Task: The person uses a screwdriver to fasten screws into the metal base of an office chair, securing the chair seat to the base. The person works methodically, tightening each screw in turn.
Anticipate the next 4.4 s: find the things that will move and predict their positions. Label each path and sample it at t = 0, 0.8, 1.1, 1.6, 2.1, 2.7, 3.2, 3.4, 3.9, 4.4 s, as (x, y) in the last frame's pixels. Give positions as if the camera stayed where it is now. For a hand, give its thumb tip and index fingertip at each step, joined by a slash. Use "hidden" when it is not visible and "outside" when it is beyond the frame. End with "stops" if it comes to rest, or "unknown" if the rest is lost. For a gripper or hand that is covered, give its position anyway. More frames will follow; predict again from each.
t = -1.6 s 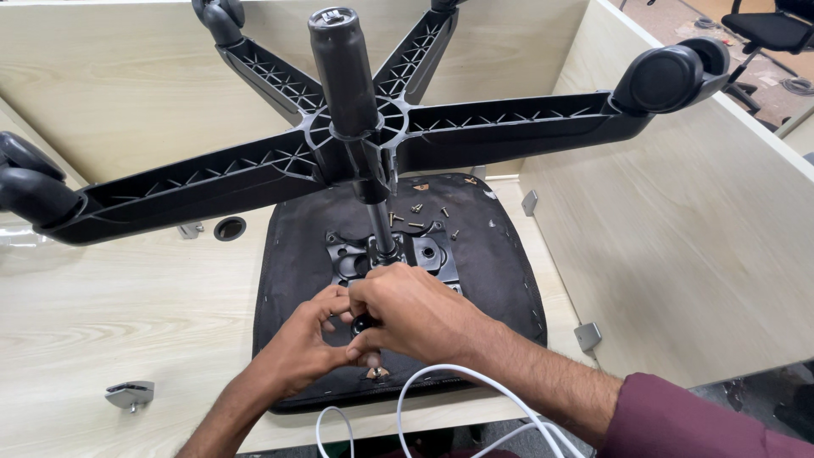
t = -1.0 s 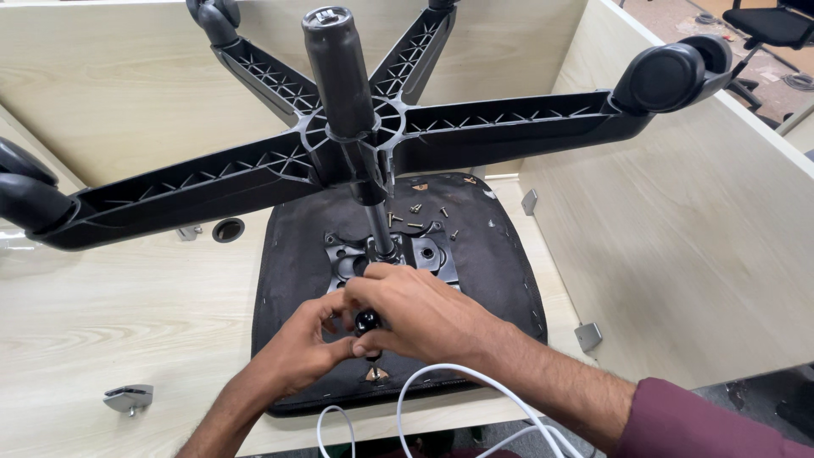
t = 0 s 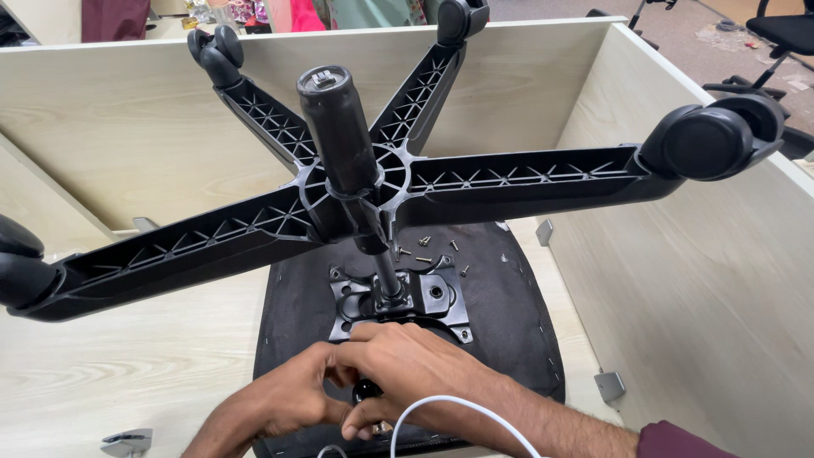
left hand: (365, 437)/(375, 399) (366, 431)/(368, 381) (370, 432)/(374, 387) (375, 434)/(377, 394) (379, 434)/(385, 386) (386, 436)/(387, 376) (381, 431)/(382, 381) (375, 428)/(369, 389) (370, 426)/(376, 380) (361, 435)/(372, 389)
right hand: (354, 436)/(354, 384) (359, 407)/(367, 367) (360, 417)/(348, 392) (361, 431)/(355, 395) (375, 422)/(365, 392) (376, 420)/(375, 388) (366, 416)/(387, 378) (357, 440)/(341, 384) (363, 415)/(348, 389) (349, 437)/(347, 406)

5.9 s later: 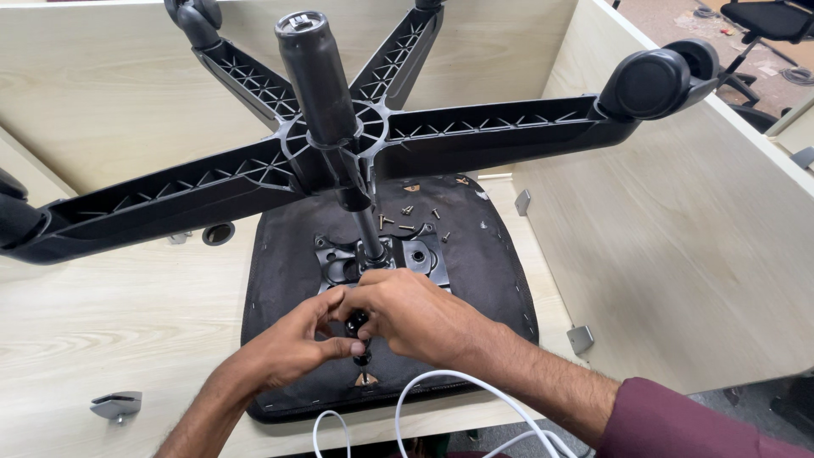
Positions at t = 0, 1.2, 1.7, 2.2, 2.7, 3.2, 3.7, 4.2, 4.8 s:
left hand: (365, 350)/(366, 310) (367, 381)/(369, 340) (369, 383)/(370, 339) (364, 381)/(370, 338) (355, 383)/(368, 336) (360, 372)/(366, 335) (360, 371)/(366, 329) (359, 364)/(367, 315) (355, 381)/(355, 344)
right hand: (358, 334)/(340, 318) (351, 364)/(372, 332) (352, 362)/(366, 329) (347, 366)/(371, 333) (353, 366)/(359, 324) (348, 369)/(361, 330) (341, 367)/(337, 324) (344, 357)/(340, 335) (337, 356)/(343, 324)

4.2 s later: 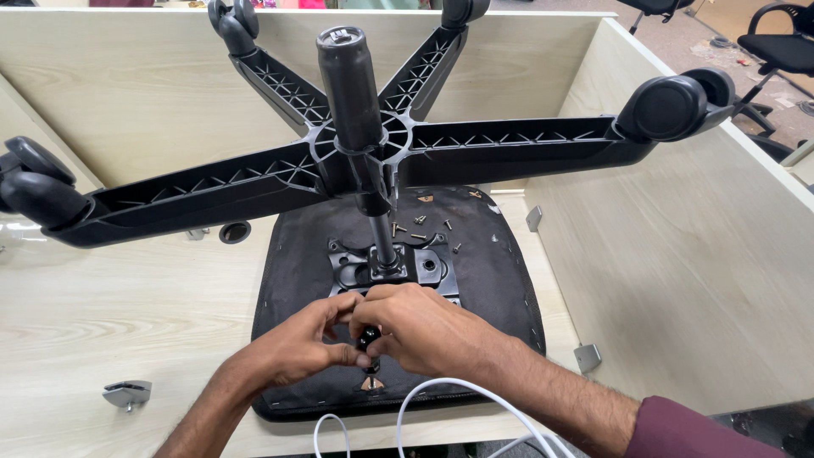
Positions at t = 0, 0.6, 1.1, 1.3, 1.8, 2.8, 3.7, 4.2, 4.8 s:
left hand: (374, 369)/(382, 322) (369, 386)/(369, 350) (377, 379)/(379, 345) (377, 366)/(382, 329) (371, 363)/(382, 319) (369, 372)/(383, 331) (379, 377)/(381, 342) (376, 380)/(373, 348) (364, 384)/(368, 348)
right hand: (361, 361)/(358, 339) (354, 359)/(361, 329) (356, 357)/(373, 326) (360, 359)/(366, 322) (368, 364)/(379, 330) (366, 368)/(388, 338) (370, 357)/(370, 323) (365, 364)/(379, 330) (358, 366)/(366, 336)

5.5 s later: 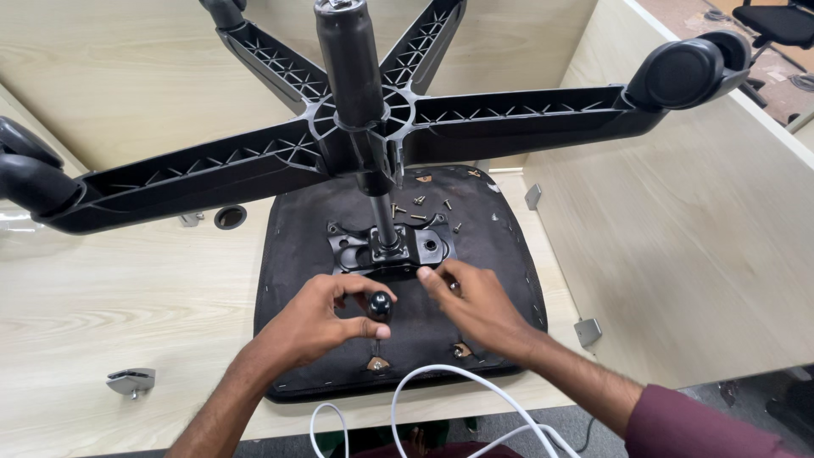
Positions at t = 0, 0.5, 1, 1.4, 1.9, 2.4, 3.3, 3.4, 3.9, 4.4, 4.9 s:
black-handled screwdriver: (379, 314) (382, 308) (385, 306) (390, 303) (396, 295) (387, 295) (374, 293) (373, 297) (375, 302) (364, 292) (394, 293)
small metal screw: (417, 218) (417, 218) (417, 218) (429, 221) (481, 284) (543, 337) (531, 347) stops
left hand: (390, 340)/(389, 305) (397, 329)/(396, 295) (400, 327)/(397, 297) (403, 322)/(400, 294) (403, 308)/(403, 280) (395, 306)/(390, 280) (386, 289)/(378, 275) (386, 288)/(376, 278) (389, 300)/(377, 292) (377, 293)/(367, 274) (410, 291)/(394, 278)
right hand: (423, 274)/(438, 296) (439, 234)/(424, 218) (441, 245)/(417, 225) (430, 229)/(433, 220) (469, 297)/(465, 288) (541, 334)/(545, 329) (533, 352)/(535, 346) (532, 355)/(532, 343) (527, 369)/(558, 322) (516, 372)/(547, 312) (508, 365)/(532, 306)

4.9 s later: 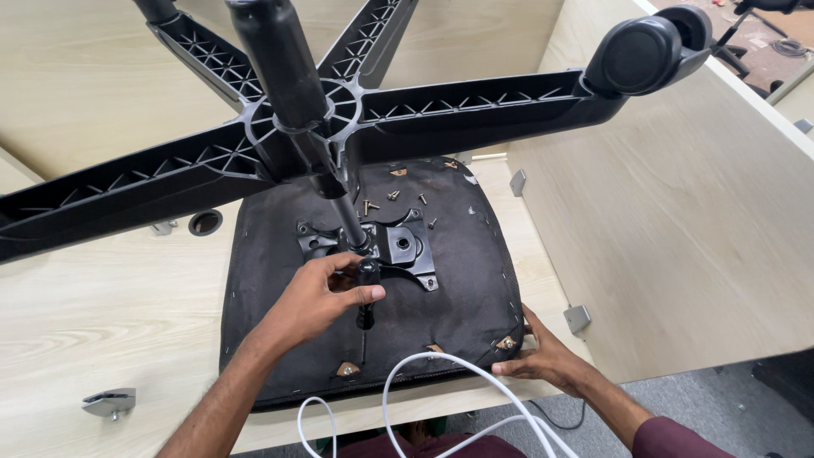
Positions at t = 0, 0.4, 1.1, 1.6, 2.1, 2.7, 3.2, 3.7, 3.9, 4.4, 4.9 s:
black-handled screwdriver: (368, 298) (390, 293) (438, 275) (438, 286) (458, 296) (510, 290) (548, 286) (557, 300) (557, 299) (549, 312) (551, 316)
black office chair seat with wheeled base: (331, 186) (328, 185) (348, 189) stops
small metal screw: (506, 343) (506, 343) (506, 343) (508, 348) (509, 351) (513, 351) (513, 346) (520, 344) (520, 342) (520, 343) (525, 354)
left hand: (382, 296)/(370, 281) (408, 294)/(393, 273) (457, 280)/(438, 257) (456, 293)/(438, 274) (479, 304)/(461, 280) (536, 296)/(515, 273) (499, 352)/(499, 331) (518, 352)/(514, 340) (517, 349)/(511, 342) (513, 352)/(510, 343) (567, 335)/(555, 294)
right hand: (494, 366)/(522, 302) (496, 362)/(522, 303) (504, 363)/(511, 303) (512, 346)/(514, 345) (511, 349)/(512, 348) (508, 340)/(509, 318) (540, 317)/(531, 301) (537, 322)/(539, 320) (538, 323)/(542, 321) (533, 334)/(535, 332) (532, 338)/(541, 342)

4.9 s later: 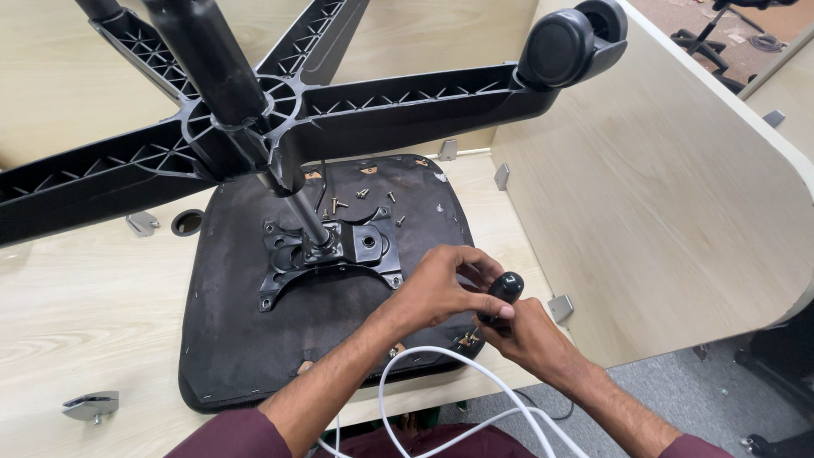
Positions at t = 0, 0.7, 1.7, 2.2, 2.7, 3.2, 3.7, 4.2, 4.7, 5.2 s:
left hand: (506, 318)/(499, 280) (498, 309)/(501, 285) (501, 318)/(497, 274) (501, 320)/(499, 271) (504, 326)/(505, 276) (504, 337)/(507, 287) (503, 327)/(503, 274) (506, 337)/(509, 278) (504, 330)/(506, 276) (512, 318)/(511, 268)
right hand: (482, 325)/(492, 329) (499, 294)/(482, 278) (486, 300)/(499, 276) (488, 298)/(505, 278) (481, 301)/(514, 284) (480, 308)/(511, 289) (484, 302)/(511, 285) (489, 309)/(507, 287) (490, 304)/(499, 281) (504, 307)/(496, 283)

